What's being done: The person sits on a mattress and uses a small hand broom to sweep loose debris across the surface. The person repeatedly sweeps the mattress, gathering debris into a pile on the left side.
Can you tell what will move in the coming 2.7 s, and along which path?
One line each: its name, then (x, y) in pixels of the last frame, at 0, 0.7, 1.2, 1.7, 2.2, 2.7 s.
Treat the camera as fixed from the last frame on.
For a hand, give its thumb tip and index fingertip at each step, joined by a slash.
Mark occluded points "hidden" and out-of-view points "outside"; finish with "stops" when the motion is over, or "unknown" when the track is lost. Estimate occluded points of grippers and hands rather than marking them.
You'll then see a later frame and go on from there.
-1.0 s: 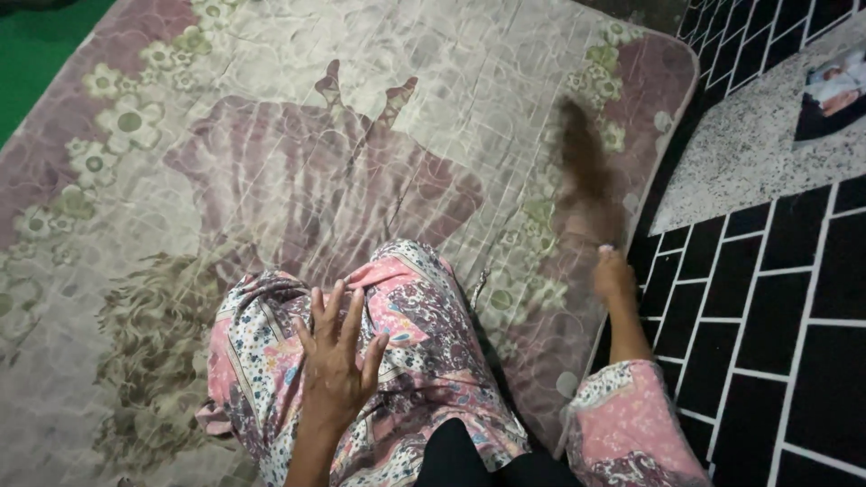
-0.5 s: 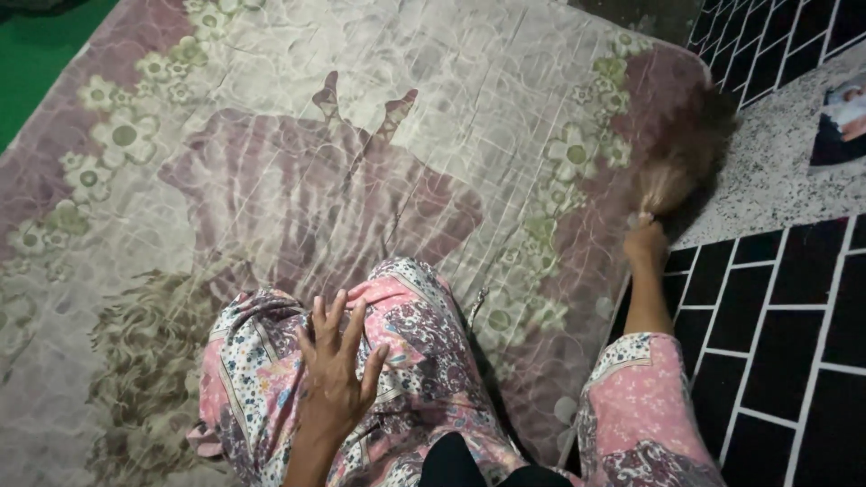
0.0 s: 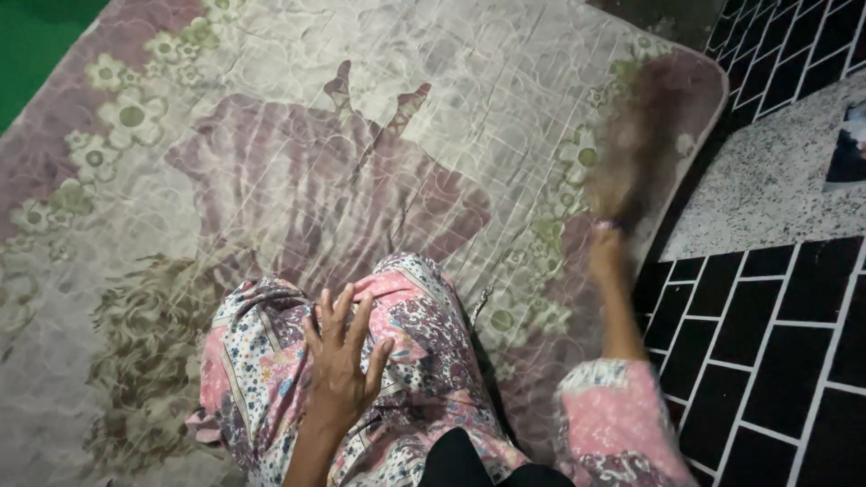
brown feather duster: (637, 142) (474, 210) (495, 211) (625, 230) (587, 213) (457, 200)
left hand: (388, 342)/(371, 296) (370, 360)/(349, 314) (356, 364)/(331, 320) (357, 365)/(332, 323) stops
right hand: (602, 227)/(603, 237) (527, 292)/(530, 295) (534, 294)/(540, 299) (587, 300)/(587, 307) (581, 318)/(586, 316) (514, 276)/(520, 271)

